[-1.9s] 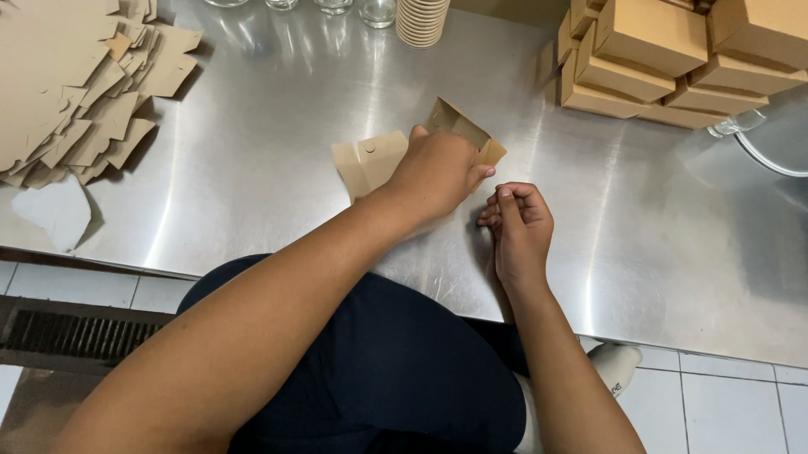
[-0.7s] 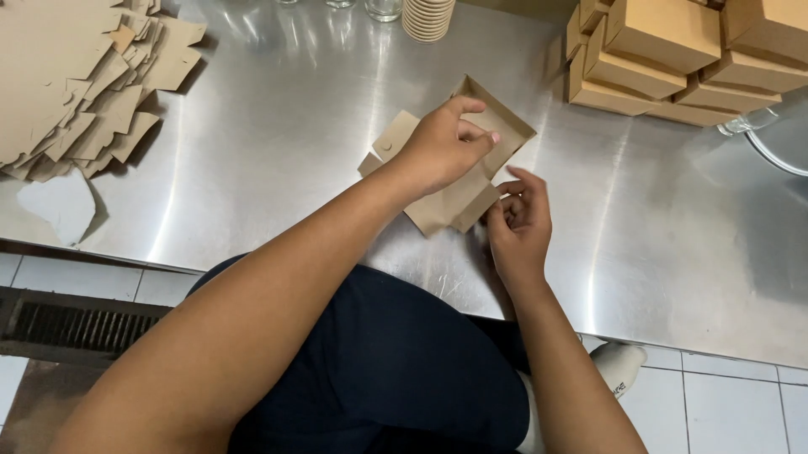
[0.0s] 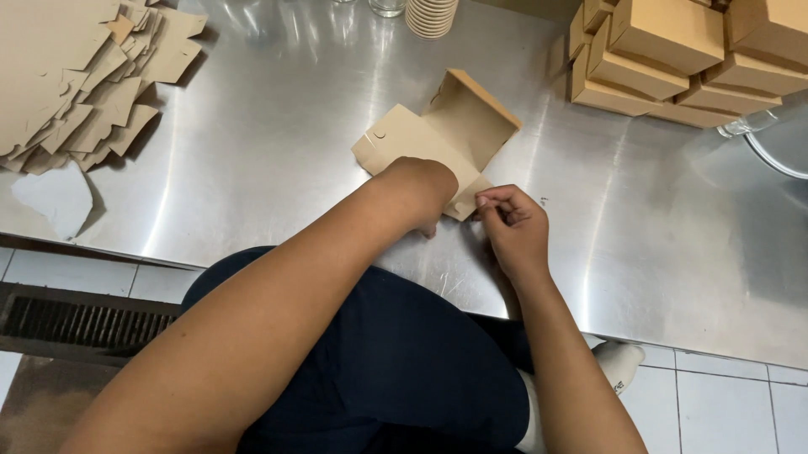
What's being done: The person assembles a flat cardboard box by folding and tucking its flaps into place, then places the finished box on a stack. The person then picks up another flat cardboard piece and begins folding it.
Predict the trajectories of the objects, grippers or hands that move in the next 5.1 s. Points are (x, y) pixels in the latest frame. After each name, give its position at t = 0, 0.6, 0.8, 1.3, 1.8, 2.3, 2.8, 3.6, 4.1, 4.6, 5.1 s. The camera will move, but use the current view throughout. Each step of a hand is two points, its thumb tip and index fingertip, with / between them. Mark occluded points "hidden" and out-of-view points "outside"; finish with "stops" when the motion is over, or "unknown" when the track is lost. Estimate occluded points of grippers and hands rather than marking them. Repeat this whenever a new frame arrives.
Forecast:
brown cardboard clamshell box: (439, 141) (473, 127) (460, 133) (460, 132) (457, 128) (461, 132) (468, 135) (454, 138) (487, 133) (487, 167) (454, 193)
left hand: (423, 226)/(428, 208) (473, 176)/(470, 184) (480, 181)/(474, 191) (483, 185)/(479, 196) (481, 179)/(481, 188) (487, 183)/(489, 192) (487, 187)/(493, 192) (467, 199)/(461, 210) (440, 175)/(441, 183) (405, 161)/(419, 163) (440, 124)/(448, 128)
right hand: (479, 200)/(478, 194) (504, 189)/(530, 179) (499, 191)/(523, 176) (490, 196)/(517, 177) (500, 187)/(497, 194) (502, 186)/(495, 193) (508, 189)/(524, 170) (497, 191)/(503, 174) (536, 188)/(542, 179) (602, 183)/(582, 174) (552, 182)/(554, 167)

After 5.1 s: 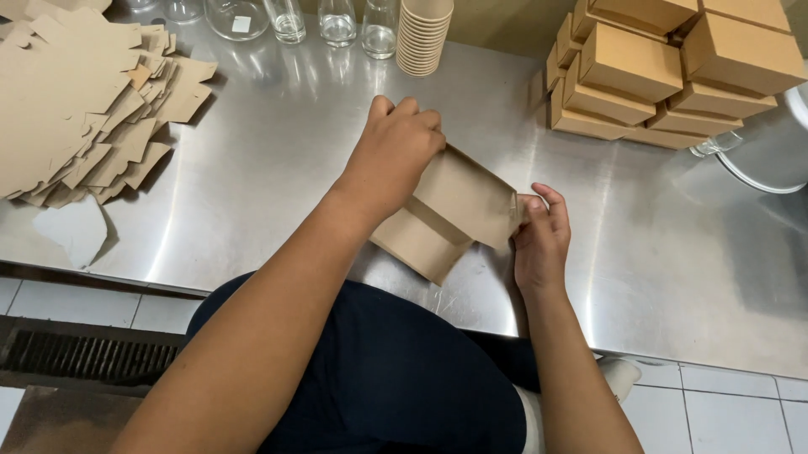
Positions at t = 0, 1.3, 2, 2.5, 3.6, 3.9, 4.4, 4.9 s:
brown cardboard clamshell box: (444, 214) (448, 155) (445, 161) (443, 160) (455, 158) (456, 162) (452, 164) (465, 159)
left hand: (428, 153)/(435, 156) (486, 185)/(491, 183) (507, 206)/(511, 200) (500, 191)/(506, 189) (497, 193)/(497, 192) (494, 192)/(496, 191) (504, 205)/(504, 201) (501, 182)/(504, 185)
right hand: (536, 203)/(537, 188) (503, 203)/(503, 208) (504, 202)/(504, 210) (506, 202)/(506, 201) (499, 204)/(501, 204) (502, 202)/(507, 210) (500, 200)/(504, 209) (485, 214)/(502, 190)

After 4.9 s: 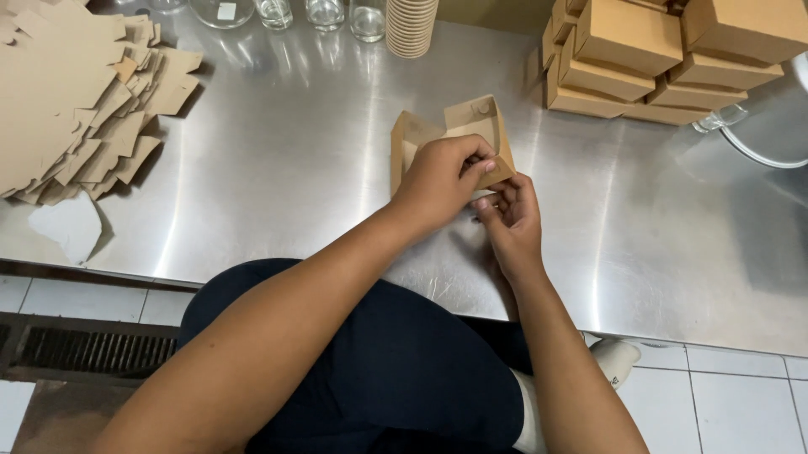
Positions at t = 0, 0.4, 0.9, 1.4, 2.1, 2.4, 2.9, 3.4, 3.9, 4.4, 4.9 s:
brown cardboard clamshell box: (454, 141) (470, 151) (507, 161) (481, 187) (425, 449) outside outside outside outside outside outside
left hand: (491, 163)/(495, 166) (466, 116)/(463, 119) (491, 126)/(491, 119) (460, 111)/(444, 150) outside/(396, 338) outside/(372, 390) outside/(363, 407) outside outside/(408, 437) outside outside
right hand: (477, 198)/(495, 172) (431, 233)/(488, 165) (537, 179)/(514, 168) (542, 179)/(510, 168) (474, 428)/(483, 327) outside/(486, 403) outside/(423, 447) outside outside outside outside

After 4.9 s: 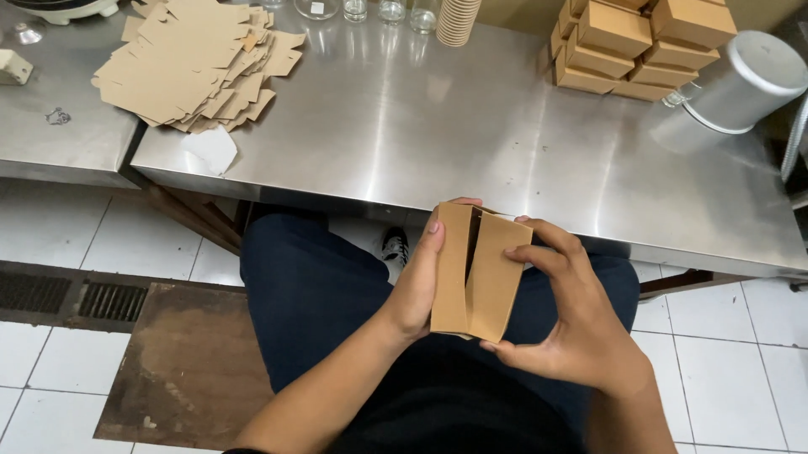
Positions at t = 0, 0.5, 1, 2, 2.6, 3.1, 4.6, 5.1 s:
brown cardboard clamshell box: (480, 272) (459, 272) (476, 298) outside (630, 10) stops
flat die-cut cardboard box blank: (170, 61) (170, 61) (170, 61) (170, 61) (170, 61) (178, 52) (205, 40) (465, 123)
left hand: (438, 218)/(480, 207) (431, 223)/(466, 199) (495, 241)/(509, 237) unknown
right hand: (482, 345)/(511, 251) (460, 351)/(470, 234) (493, 326)/(507, 240) (654, 27)/outside (529, 101)/(542, 59) (511, 124)/(516, 101) (517, 136)/(512, 133) (551, 111)/(549, 104)

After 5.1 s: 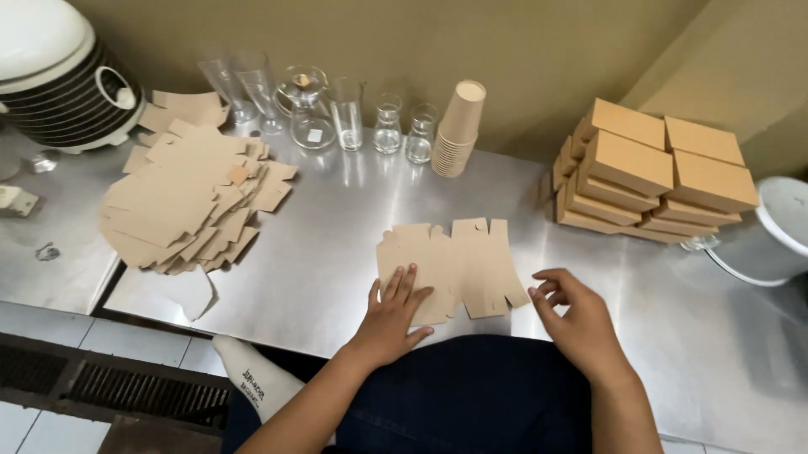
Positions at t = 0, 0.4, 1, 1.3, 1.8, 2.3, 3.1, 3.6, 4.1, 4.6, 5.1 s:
flat die-cut cardboard box blank: (449, 270) (450, 254) (464, 272) (471, 266) (478, 258) (477, 256) (478, 264) (481, 263) (482, 260) (476, 252) (476, 251)
left hand: (431, 330)/(430, 292) (469, 321)/(452, 284) (466, 205)/(466, 197) (455, 193)/(455, 192) (462, 203)/(455, 200) (469, 202)/(463, 197) (460, 195)/(455, 208) (465, 211)/(455, 209) (463, 204)/(463, 203) stops
right hand: (532, 293)/(533, 281) (526, 256)/(534, 245) (503, 228)/(510, 204) (510, 216)/(523, 204) (513, 209)/(527, 211) (517, 212)/(530, 214) (512, 211)/(525, 213) (523, 211)/(535, 213) (525, 209)/(535, 211) stops

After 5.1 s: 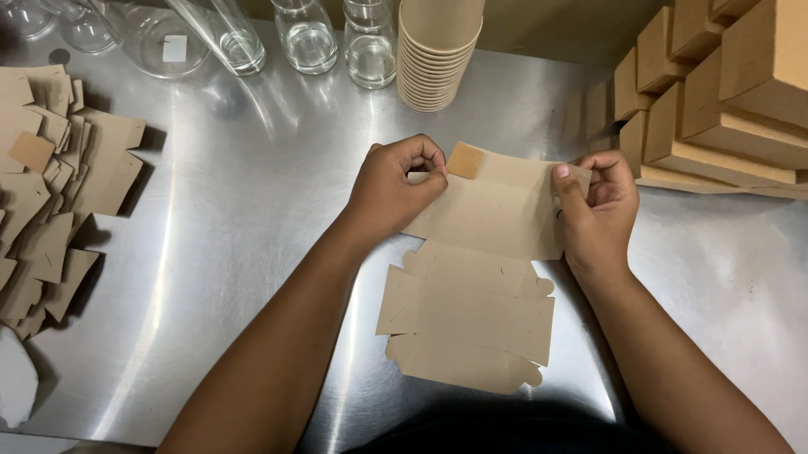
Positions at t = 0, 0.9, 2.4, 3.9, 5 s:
left hand: (440, 174)/(443, 177) (437, 172)/(442, 179) (435, 164)/(433, 195) (439, 167)/(442, 185) (447, 163)/(449, 178)
right hand: (561, 165)/(580, 171) (551, 171)/(570, 176) (548, 175)/(565, 179) (545, 172)/(553, 152) (558, 182)/(556, 205)

